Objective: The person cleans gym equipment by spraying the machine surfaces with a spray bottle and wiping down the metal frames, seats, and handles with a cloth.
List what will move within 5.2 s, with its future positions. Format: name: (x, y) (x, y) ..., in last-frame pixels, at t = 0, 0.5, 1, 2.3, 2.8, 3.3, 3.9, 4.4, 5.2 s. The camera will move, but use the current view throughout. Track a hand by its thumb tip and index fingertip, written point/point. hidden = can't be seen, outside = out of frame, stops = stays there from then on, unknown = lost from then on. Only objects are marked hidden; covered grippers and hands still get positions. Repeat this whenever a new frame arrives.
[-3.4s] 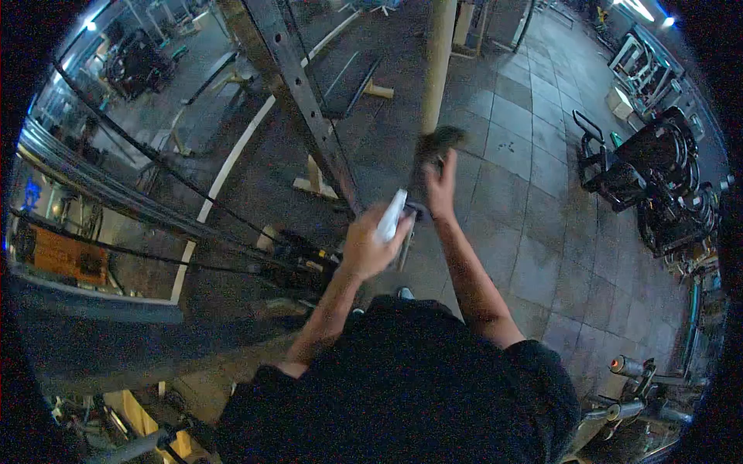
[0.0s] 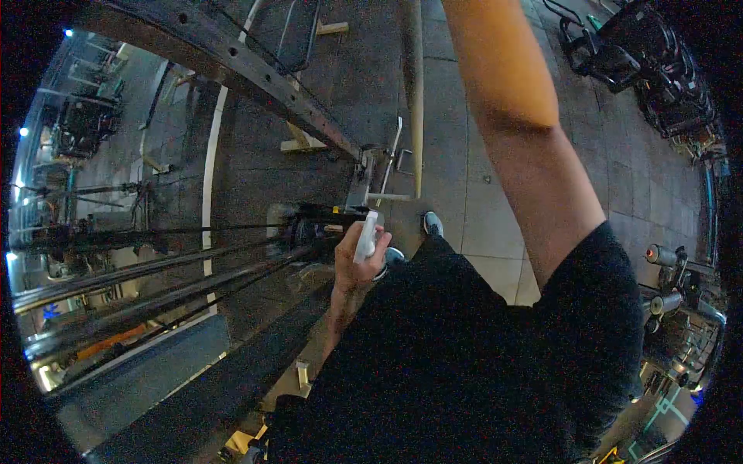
clear spray bottle with white trigger: hidden (379, 259) (371, 258) hidden (451, 183) (498, 192) (445, 159) (438, 152) (487, 119)
dark gray cleaning cloth: hidden (410, 125) (405, 27) hidden (395, 70) (390, 145) (373, 84) (344, 88) (354, 98)

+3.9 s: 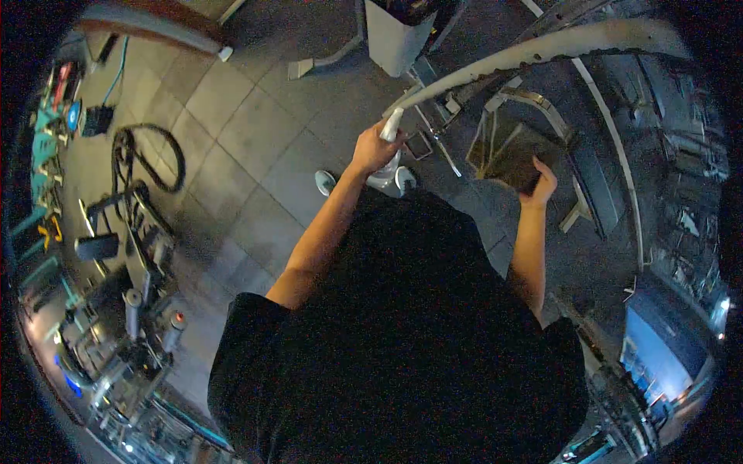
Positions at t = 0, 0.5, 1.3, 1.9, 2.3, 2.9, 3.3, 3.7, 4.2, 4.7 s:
clear spray bottle with white trigger: (388, 142) (399, 151) (391, 224) (408, 188) (398, 181) (401, 195) (402, 198) stops
dark gray cleaning cloth: (511, 151) (526, 138) (515, 76) (418, 79) (381, 106) (414, 108) (388, 111) (387, 109) (405, 96) (381, 108)
left hand: (405, 139)/(397, 127) (415, 134)/(401, 127) (399, 210)/(390, 210) (412, 178)/(407, 178) (400, 172)/(396, 172) (402, 186)/(399, 186) (401, 188)/(397, 188) stops
right hand: (536, 162)/(531, 153) (550, 148)/(543, 144) (575, 68)/(537, 31) (419, 73)/(427, 57) (398, 94)/(382, 87) (412, 98)/(413, 77) (378, 119)/(379, 104) (391, 106)/(381, 95) (399, 97)/(396, 84) (375, 115)/(379, 98)

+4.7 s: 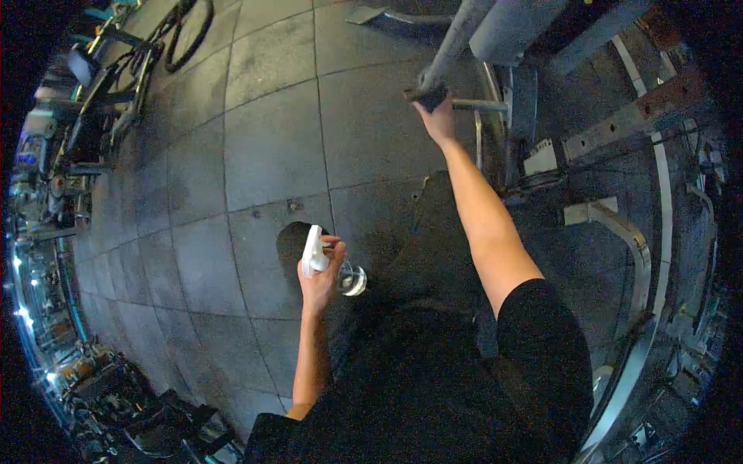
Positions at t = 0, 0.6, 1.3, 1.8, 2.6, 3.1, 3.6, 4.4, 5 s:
dark gray cleaning cloth: (428, 95) (449, 41) (417, 71) outside (417, 77) outside (439, 51) (435, 102) (457, 104)
right hand: (411, 97)/(436, 81) (432, 45)/(458, 25) (407, 72)/(431, 62) outside (408, 76)/(426, 63) outside unknown

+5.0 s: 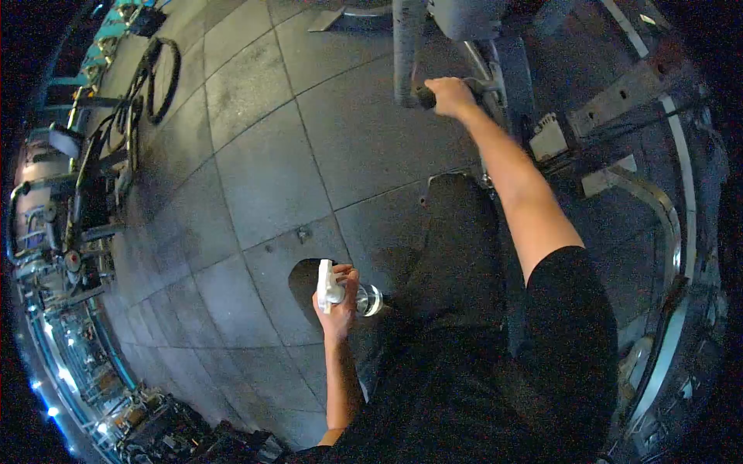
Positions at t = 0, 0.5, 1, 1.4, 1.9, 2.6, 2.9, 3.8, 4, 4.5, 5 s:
clear spray bottle with white trigger: (348, 293) (361, 265) (365, 267) (369, 261) (327, 281) (336, 215) (354, 201) (338, 215) (333, 217) (345, 209) (334, 218)
dark gray cleaning cloth: (441, 94) (443, 92) (465, 85) (454, 97) outside (490, 1) outside (499, 20) hidden outside hidden
left hand: (353, 274)/(348, 269) (365, 248)/(361, 243) (376, 251)/(369, 250) (377, 245)/(371, 243) (329, 262)/(324, 253) (342, 190)/(335, 184) (358, 178)/(351, 170) (341, 192)/(332, 185) (337, 194)/(330, 188) (350, 184)/(343, 177) (340, 191)/(333, 187)
right hand: (439, 106)/(431, 90) (445, 101)/(443, 83) (465, 100)/(463, 79) (437, 108)/(433, 94) (532, 9)/outside (450, 1)/outside outside (432, 8)/(487, 7) unknown

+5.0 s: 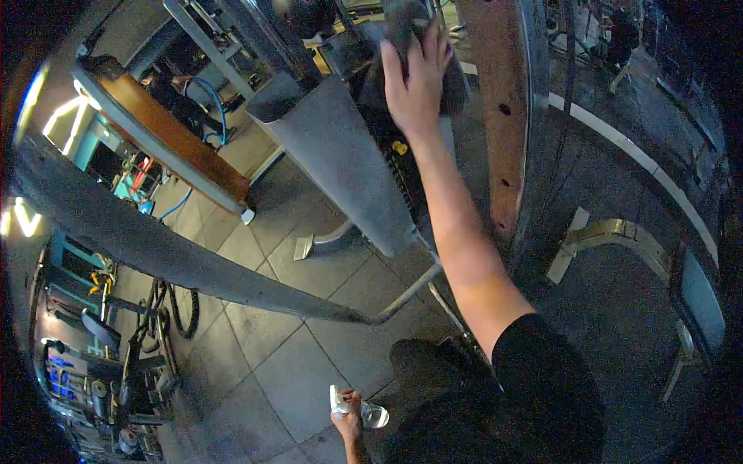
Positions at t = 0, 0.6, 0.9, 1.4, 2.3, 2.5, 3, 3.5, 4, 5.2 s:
clear spray bottle with white trigger: (358, 409) (364, 401) (358, 405) (363, 404) (359, 405) (361, 406) (359, 404) (358, 406) (362, 416) (324, 444)
dark gray cleaning cloth: (416, 67) (446, 215) (469, 181) (434, 64) (456, 102) (453, 194) (356, 148) (406, 234) (335, 182) (249, 33)
left hand: (355, 393)/(350, 391) (364, 386)/(359, 383) (358, 389)/(352, 387) (362, 389)/(356, 386) (359, 390)/(354, 389) (359, 391)/(356, 390) (355, 391)/(353, 392) (357, 392)/(351, 390) (361, 401)/(358, 401) (323, 424)/(319, 420)
right hand: (387, 60)/(407, 34) (452, 202)/(461, 203) (464, 162)/(467, 158) (438, 56)/(451, 47) (456, 111)/(460, 104) (461, 179)/(463, 182) (330, 166)/(348, 128) (392, 249)/(400, 234) (348, 203)/(336, 184) (233, 54)/(268, 25)

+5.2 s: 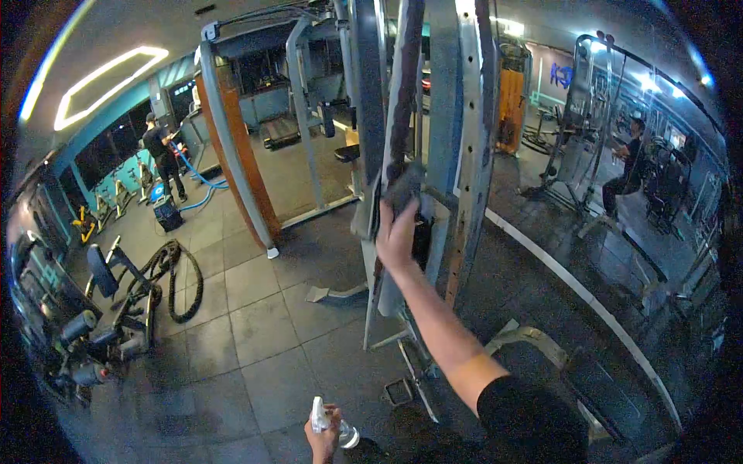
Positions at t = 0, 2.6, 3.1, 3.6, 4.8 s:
clear spray bottle with white trigger: (332, 426) (284, 427) (289, 442) (443, 410) hidden
dark gray cleaning cloth: (392, 195) outside (392, 250) (627, 410) hidden
left hand: (338, 411)/(332, 410) (287, 407)/(275, 394) (300, 427)/(295, 413) (462, 401)/(460, 386) unknown
right hand: (384, 205)/(401, 193) outside (401, 221)/(396, 230) (647, 433)/(639, 414) unknown

